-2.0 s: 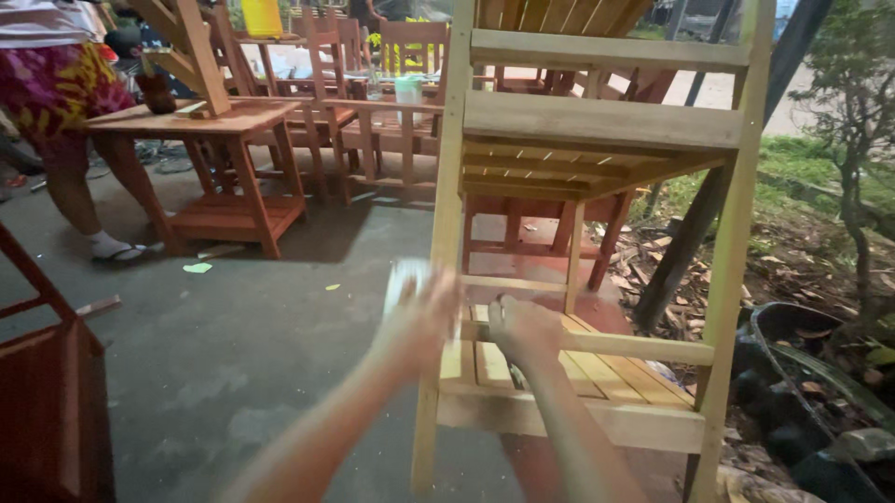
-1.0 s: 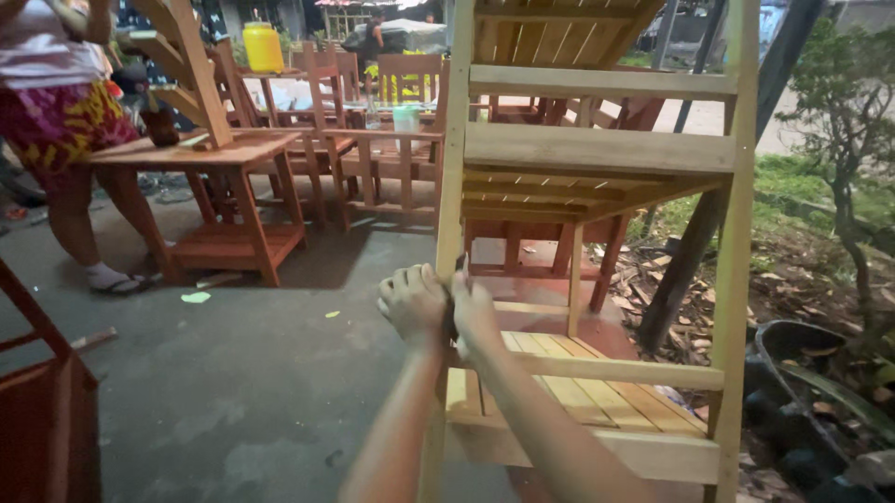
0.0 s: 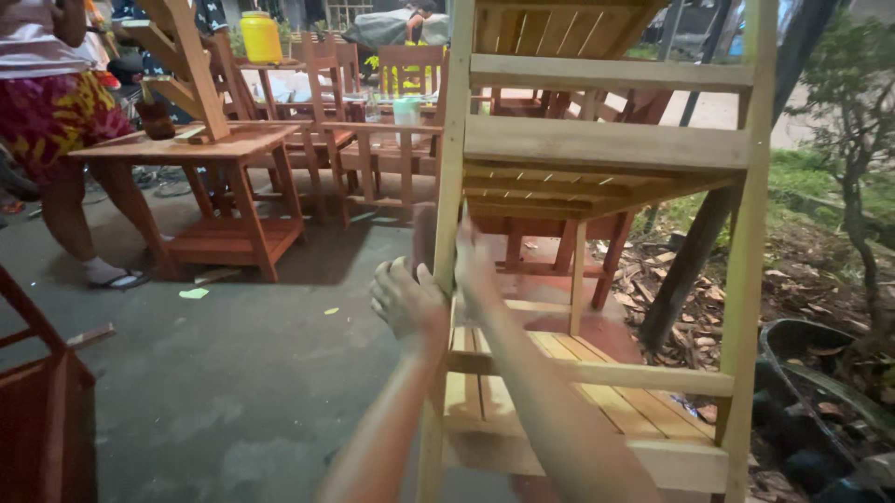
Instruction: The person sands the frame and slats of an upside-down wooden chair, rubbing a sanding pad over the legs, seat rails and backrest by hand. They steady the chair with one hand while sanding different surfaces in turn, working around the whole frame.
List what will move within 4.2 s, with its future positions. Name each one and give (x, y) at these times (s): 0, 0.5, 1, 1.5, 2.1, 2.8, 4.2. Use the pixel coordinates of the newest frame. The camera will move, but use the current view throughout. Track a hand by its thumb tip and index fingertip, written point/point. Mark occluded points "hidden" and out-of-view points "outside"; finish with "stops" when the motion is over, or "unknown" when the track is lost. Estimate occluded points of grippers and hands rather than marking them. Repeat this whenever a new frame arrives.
brown sandpaper sheet: (445, 240) (445, 220) (442, 208) (441, 242) (458, 293) (456, 212) (503, 358)
left hand: (423, 271)/(402, 263) (423, 270)/(395, 255) (420, 271)/(397, 256) (418, 273)/(396, 261) (418, 273)/(394, 264) (413, 276)/(394, 267) (410, 326)/(399, 327)
right hand: (463, 220)/(449, 216) (474, 205)/(463, 203) (464, 192)/(446, 205) (464, 233)/(447, 241) (455, 282)/(454, 262) (424, 236)/(426, 192) (492, 402)/(463, 375)

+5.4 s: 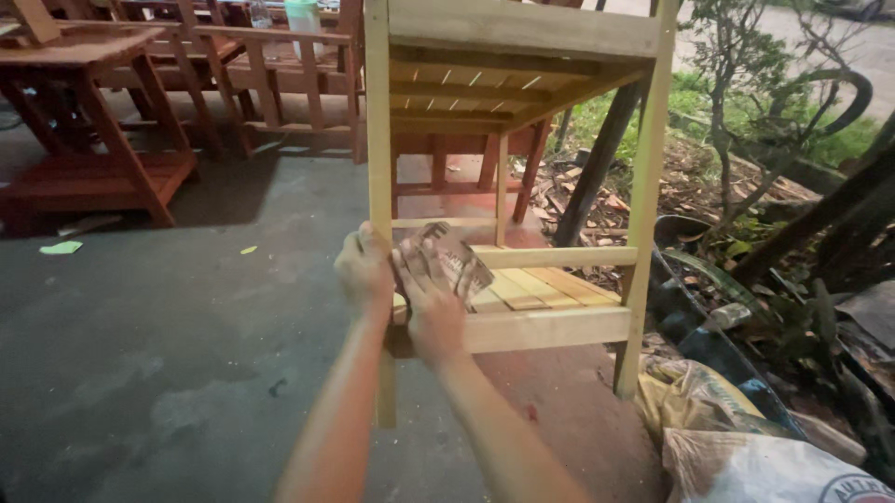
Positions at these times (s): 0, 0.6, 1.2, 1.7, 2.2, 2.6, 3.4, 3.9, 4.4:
brown sandpaper sheet: (447, 265) (470, 262) (445, 265) (776, 93) (427, 14) (610, 23) (488, 5) (549, 20) (554, 19)
left hand: (369, 224)/(375, 239) (377, 232)/(374, 246) (371, 234)/(372, 248) (376, 222)/(365, 232) (382, 78)/(343, 8) (412, 89)/(402, 17) (412, 79)/(376, 10) (394, 50)/(322, 2) (383, 47)/(300, 13)
right hand: (427, 276)/(419, 251) (445, 282)/(442, 257) (419, 281)/(409, 257) (729, 109)/(763, 64) (396, 31)/(387, 14) (587, 33)/(583, 9) (488, 45)/(459, 16) (517, 56)/(518, 17) (538, 74)/(527, 29)

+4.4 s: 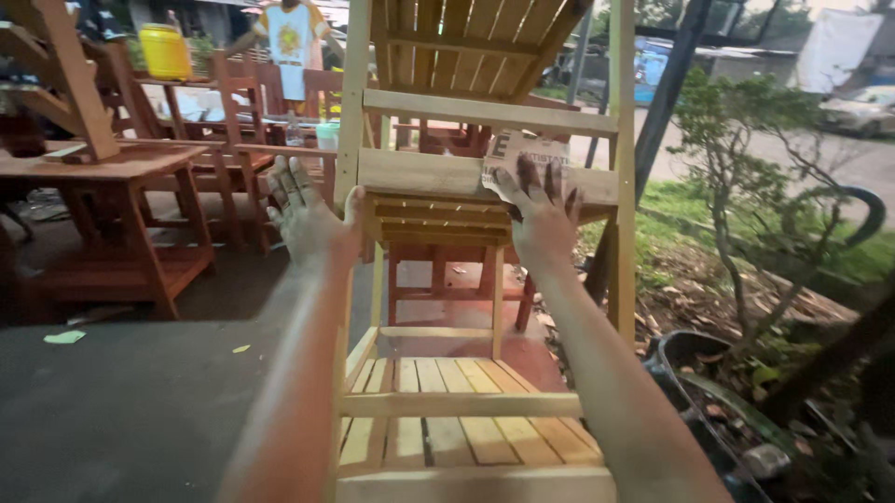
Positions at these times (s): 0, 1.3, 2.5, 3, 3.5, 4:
brown sandpaper sheet: (526, 166) (368, 160) (410, 159) (474, 175) (494, 217) (481, 195)
left hand: (362, 189)/(289, 162) (350, 216)/(327, 199) (365, 222)/(342, 203) (363, 219)/(333, 200) (464, 235)/(477, 201) (511, 205)/(527, 176)
right hand: (514, 211)/(500, 174) (374, 183)/(366, 153) (428, 181)/(411, 151) (457, 200)/(436, 186) (496, 220)/(493, 206) (581, 245)/(612, 221)

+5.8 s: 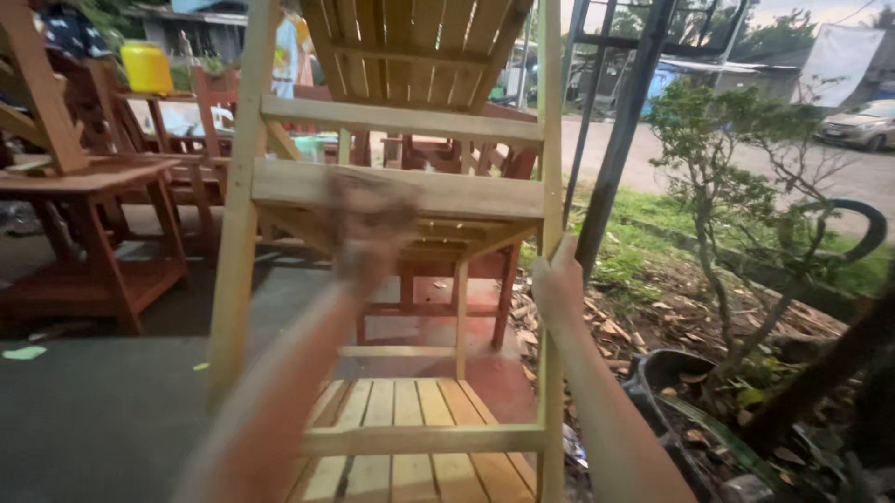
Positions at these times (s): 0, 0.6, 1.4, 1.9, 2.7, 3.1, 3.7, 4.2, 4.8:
brown sandpaper sheet: (372, 212) (388, 198) (415, 198) (320, 200) (239, 211) (468, 256) (558, 212) (506, 201) (501, 200)
left hand: (398, 220)/(383, 186) (404, 217)/(399, 197) (419, 210)/(422, 191) (360, 212)/(361, 196) (313, 218)/(315, 190) (454, 247)/(457, 233) (261, 219)/(271, 228) (269, 226)/(269, 244) (268, 223)/(268, 240)
right hand: (543, 254)/(556, 240) (545, 252)/(560, 245) (553, 246)/(547, 242) (551, 244)/(548, 247) (549, 240)/(551, 244) (497, 285)/(528, 230) (526, 209)/(525, 178) (479, 213)/(470, 179) (465, 212)/(469, 187)

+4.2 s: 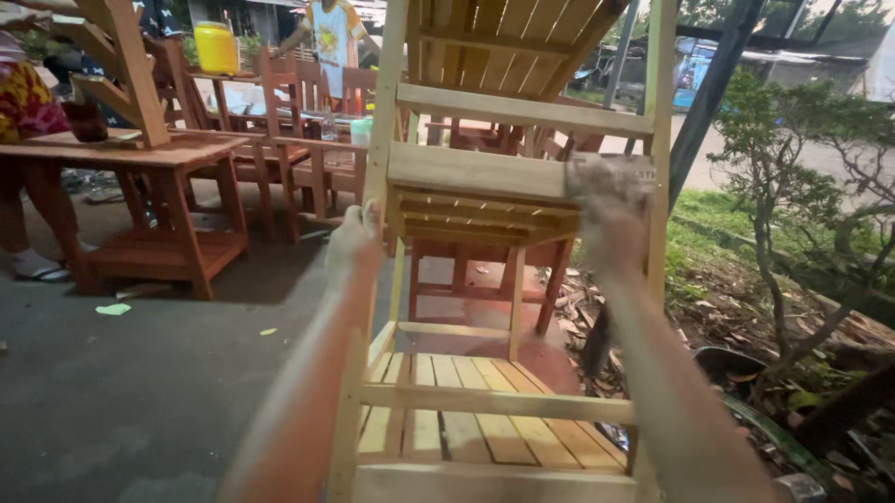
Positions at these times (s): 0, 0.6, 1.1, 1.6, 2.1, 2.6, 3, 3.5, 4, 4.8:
brown sandpaper sheet: (610, 189) (598, 187) (553, 182) (532, 181) (564, 190) (597, 191) (555, 174) (519, 168) (425, 175) (442, 184)
right hand: (580, 199)/(574, 166) (561, 197)/(566, 173) (530, 181)/(514, 166) (516, 197)/(503, 184) (544, 199)/(532, 187) (563, 196)/(558, 169) (511, 194)/(505, 170) (513, 182)/(493, 165) (419, 200)/(397, 176) (417, 219)/(411, 204)

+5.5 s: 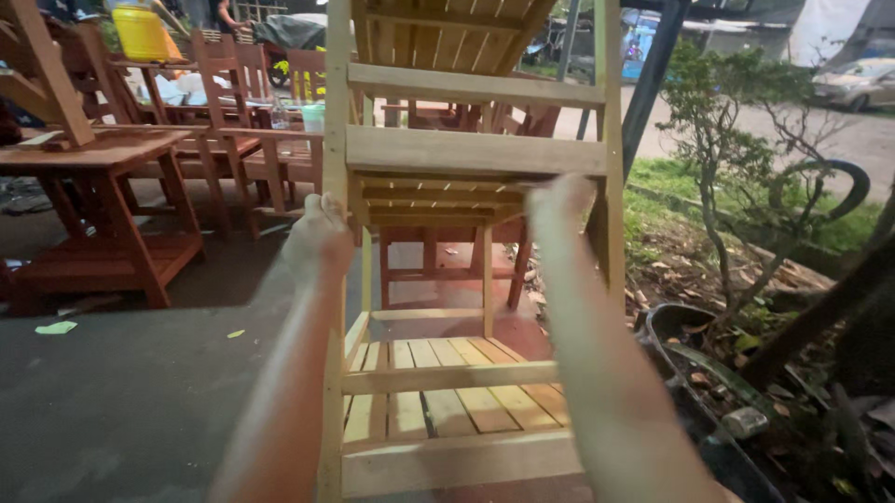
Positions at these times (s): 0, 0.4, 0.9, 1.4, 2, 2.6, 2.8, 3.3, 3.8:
brown sandpaper sheet: (538, 186) (475, 186) (405, 183) (383, 190) (458, 190) (454, 140) (395, 221) (329, 235) (328, 231)
left hand: (328, 195)/(326, 210) (327, 196)/(323, 211) (328, 194)/(326, 206) (327, 197)/(324, 210) (331, 198)/(326, 209) (341, 195)/(326, 197) (322, 204)/(326, 187) (347, 258)/(340, 225) (345, 239)/(344, 205)
right hand: (551, 166)/(556, 155) (499, 181)/(500, 172) (426, 180)/(429, 174) (415, 176)/(423, 176) (473, 179)/(476, 170) (465, 154)/(470, 128) (413, 222)/(413, 187) (420, 213)/(414, 131) (418, 224)/(413, 140)

